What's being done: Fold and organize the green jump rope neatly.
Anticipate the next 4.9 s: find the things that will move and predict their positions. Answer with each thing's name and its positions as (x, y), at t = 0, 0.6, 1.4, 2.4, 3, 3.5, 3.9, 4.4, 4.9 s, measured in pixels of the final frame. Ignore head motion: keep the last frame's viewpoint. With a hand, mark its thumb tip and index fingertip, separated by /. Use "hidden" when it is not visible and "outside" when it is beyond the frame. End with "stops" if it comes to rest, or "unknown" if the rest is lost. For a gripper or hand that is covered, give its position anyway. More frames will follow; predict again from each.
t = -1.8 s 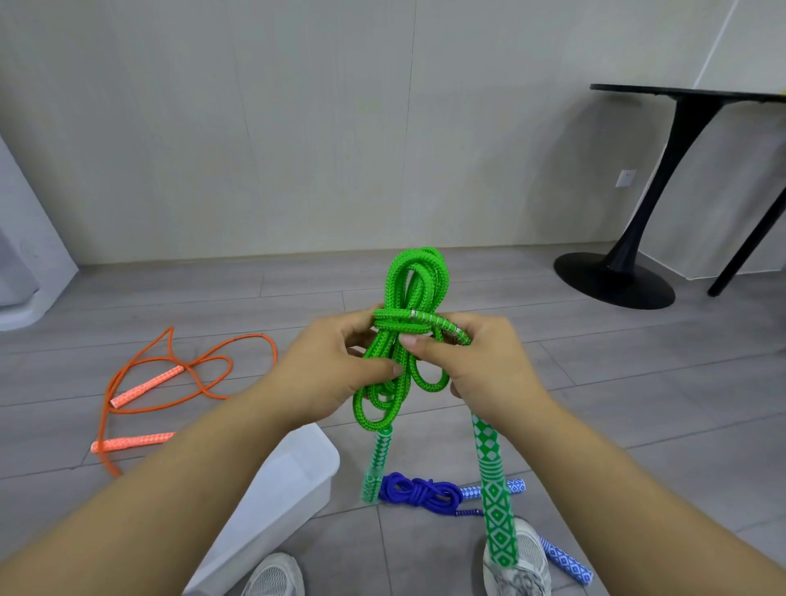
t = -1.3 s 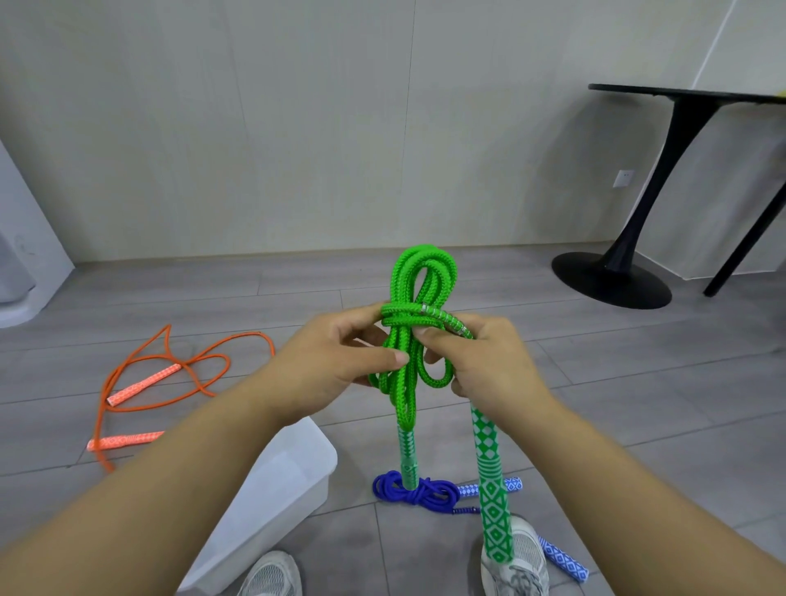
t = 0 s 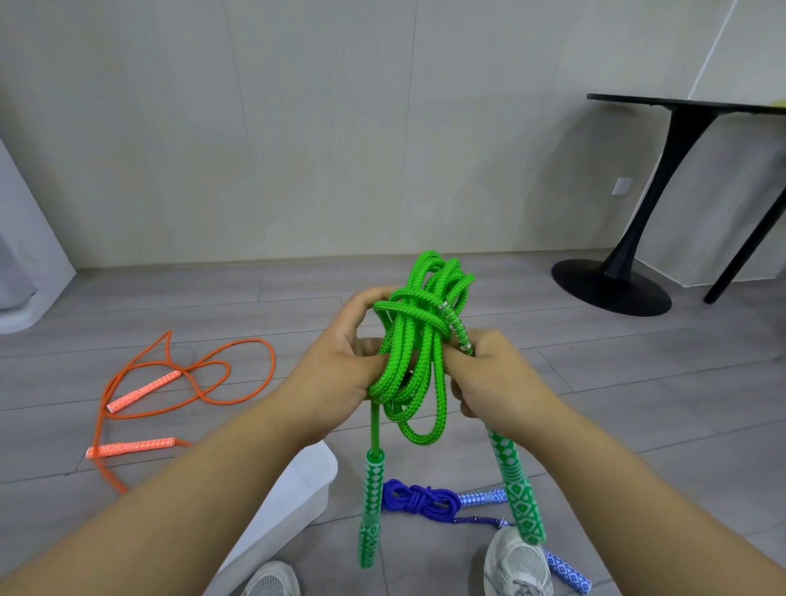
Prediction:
green jump rope: (415, 334) (409, 313) (392, 332) (387, 314) (383, 325) (400, 330) (405, 341) (415, 331) (422, 324)
left hand: (409, 355)/(413, 295) (404, 339)/(431, 316) (449, 374)/(414, 319) (384, 331)/(409, 319) (371, 361)/(398, 309) (399, 362)/(408, 308) (393, 365)/(412, 323) (398, 353)/(418, 317) (413, 343)/(426, 300)
right hand: (425, 340)/(450, 378) (439, 316)/(441, 346) (418, 336)/(410, 363) (451, 324)/(441, 340) (463, 329)/(483, 357) (489, 289)/(482, 296) (501, 288)/(484, 301) (509, 268)/(504, 279) (528, 271)/(530, 289)

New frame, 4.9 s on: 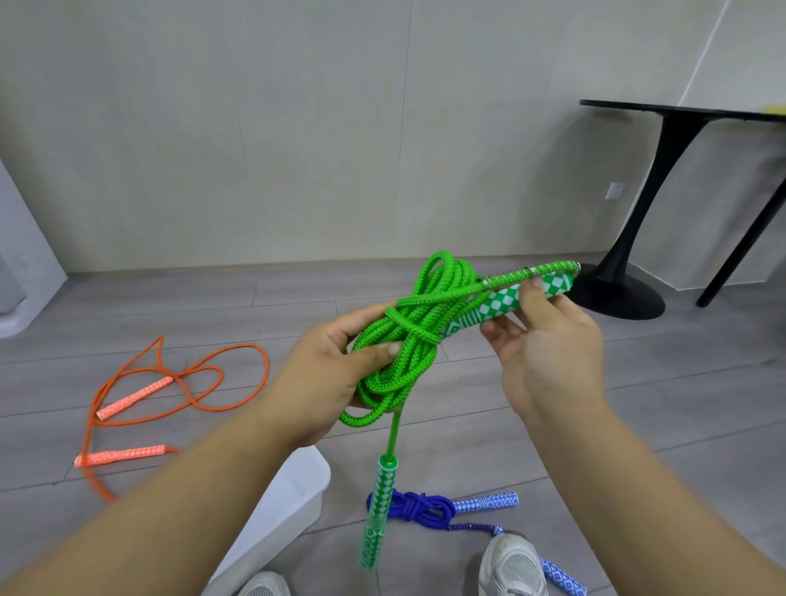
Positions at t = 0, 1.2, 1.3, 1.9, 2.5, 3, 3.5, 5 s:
green jump rope: (411, 332) (406, 320) (406, 319) (410, 308) (409, 323) (406, 330) (421, 355) (487, 350)
left hand: (402, 351)/(416, 308) (382, 341)/(373, 336) (385, 339)/(380, 332) (397, 330)/(411, 304) (408, 360)/(429, 343) (408, 371)/(422, 332) (410, 397)/(435, 347) (362, 427)/(369, 423)
right hand: (518, 278)/(520, 296) (565, 259)/(543, 261) (563, 262)/(539, 265) (562, 272)/(541, 275) (482, 288)/(474, 296) (435, 334)/(439, 289) (412, 342)/(455, 285) (499, 312)/(521, 306)

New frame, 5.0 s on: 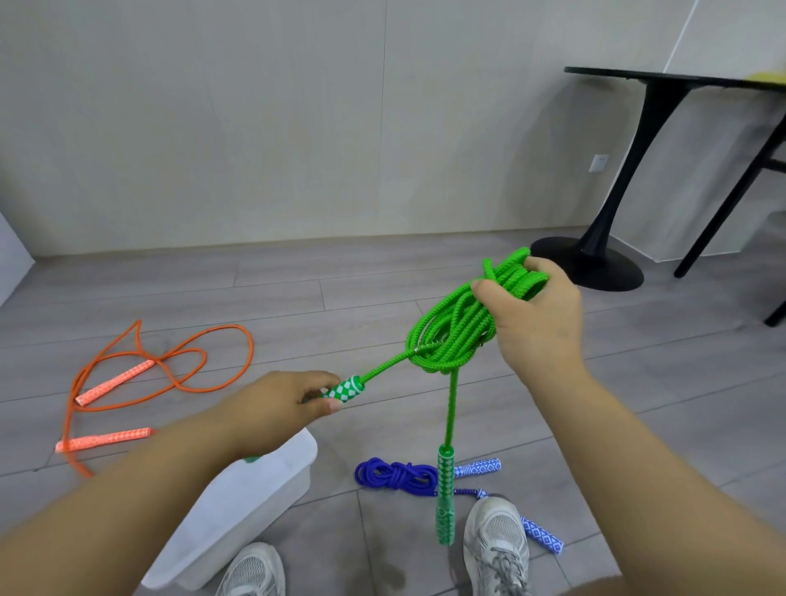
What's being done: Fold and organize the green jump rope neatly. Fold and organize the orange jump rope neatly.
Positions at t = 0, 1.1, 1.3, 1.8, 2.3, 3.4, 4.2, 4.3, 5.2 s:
green jump rope: (464, 320) (424, 326) (401, 329) (330, 298) (326, 310) (402, 462) (409, 457) stops
orange jump rope: (152, 365) (152, 365) (152, 365) (152, 365) (152, 365) (152, 365) (152, 365) (152, 365) (182, 421)
left hand: (342, 400)/(350, 396) (402, 377)/(378, 310) (428, 363)/(405, 296) (343, 287)/(315, 271) (313, 281)/(296, 271) (365, 437)/(371, 433) (236, 377)/(235, 373) (203, 394)/(204, 388) (223, 354)/(218, 358)
right hand: (475, 280)/(497, 274) (407, 288)/(442, 255) (370, 290)/(410, 280) (328, 406)/(346, 321) (345, 343)/(353, 315) (446, 441)/(423, 418) (310, 371)/(306, 366) (286, 368)/(284, 365) (242, 365)/(248, 364)

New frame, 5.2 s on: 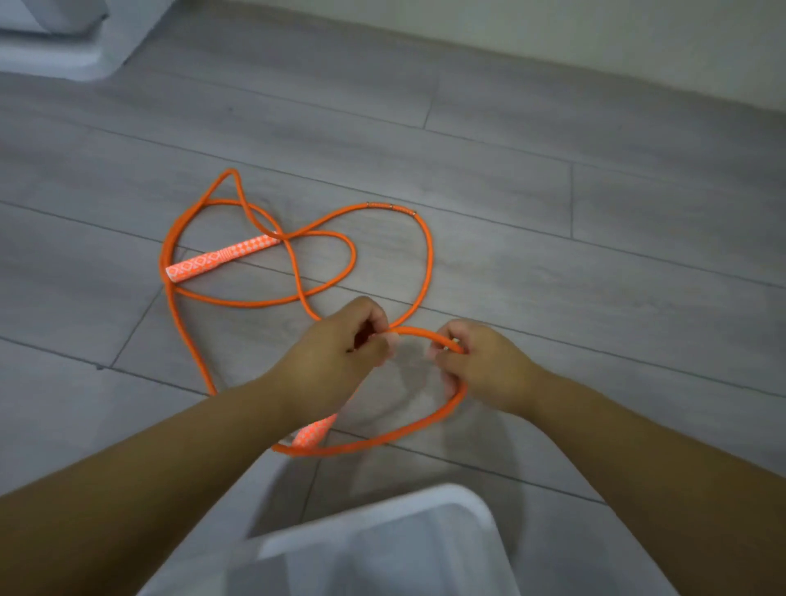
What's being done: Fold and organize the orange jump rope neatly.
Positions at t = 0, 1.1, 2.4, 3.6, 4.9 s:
orange jump rope: (307, 301) outside (752, 335) (643, 256) (537, 241)

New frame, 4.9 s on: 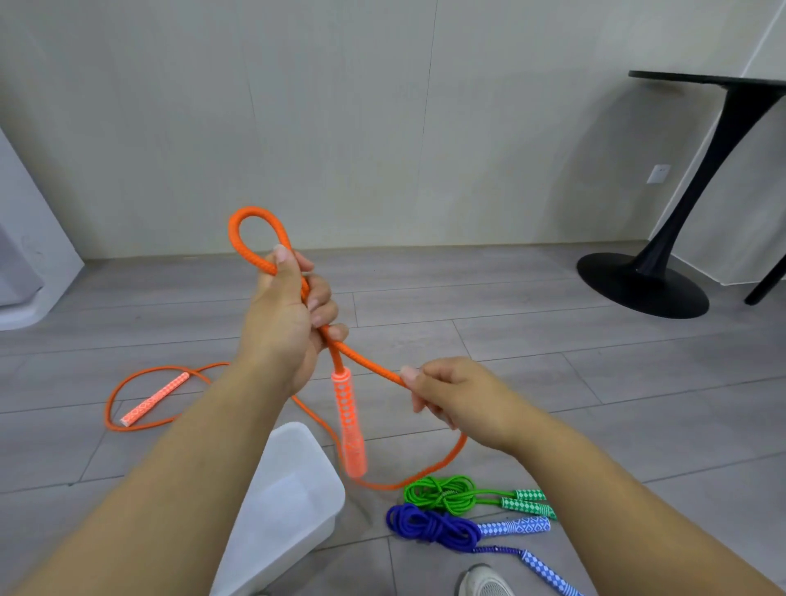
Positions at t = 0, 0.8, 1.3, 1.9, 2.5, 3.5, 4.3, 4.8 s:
orange jump rope: (322, 329) (397, 344) (348, 316) (355, 326) (404, 336) (420, 333) (410, 343) (381, 319)
left hand: (283, 240)/(311, 267) (427, 377)/(409, 354) (360, 310)/(377, 325) (388, 332)/(377, 334) (431, 347)/(439, 336) (434, 353)/(439, 359) (437, 352)/(439, 348) (406, 300)/(400, 304)
right hand: (398, 370)/(413, 410) (424, 313)/(432, 299) (485, 306)/(496, 330) (445, 299)/(429, 323) (421, 299)/(400, 328) (413, 304)/(424, 327) (426, 290)/(424, 309) (440, 294)/(434, 299)

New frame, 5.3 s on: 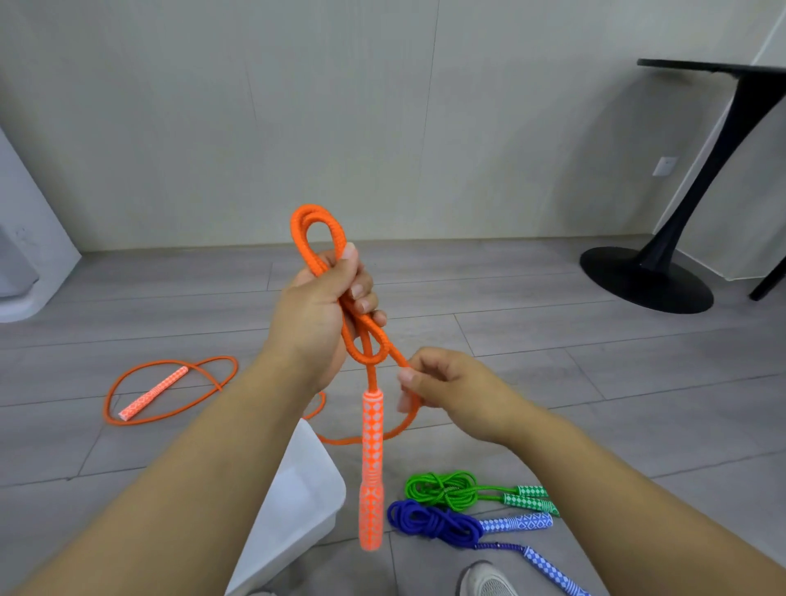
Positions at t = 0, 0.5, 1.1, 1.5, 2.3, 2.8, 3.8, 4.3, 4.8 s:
orange jump rope: (344, 295) (261, 289) (377, 330) (388, 334) (363, 321) (358, 316) (266, 331) (302, 328) (372, 359)
left hand: (356, 244)/(355, 269) (268, 242)/(258, 268) (350, 254)/(390, 327) (416, 331)/(399, 346) (407, 296)/(377, 328) (386, 284)/(373, 314) (258, 269)/(257, 303) (321, 280)/(308, 302) (360, 292)/(394, 348)
right hand: (393, 375)/(403, 389) (471, 364)/(491, 394) (415, 293)/(410, 313) (421, 275)/(422, 298) (421, 307)/(428, 328) (383, 337)/(380, 345) (462, 374)/(518, 406) (420, 377)/(416, 394) (403, 309)/(390, 333)

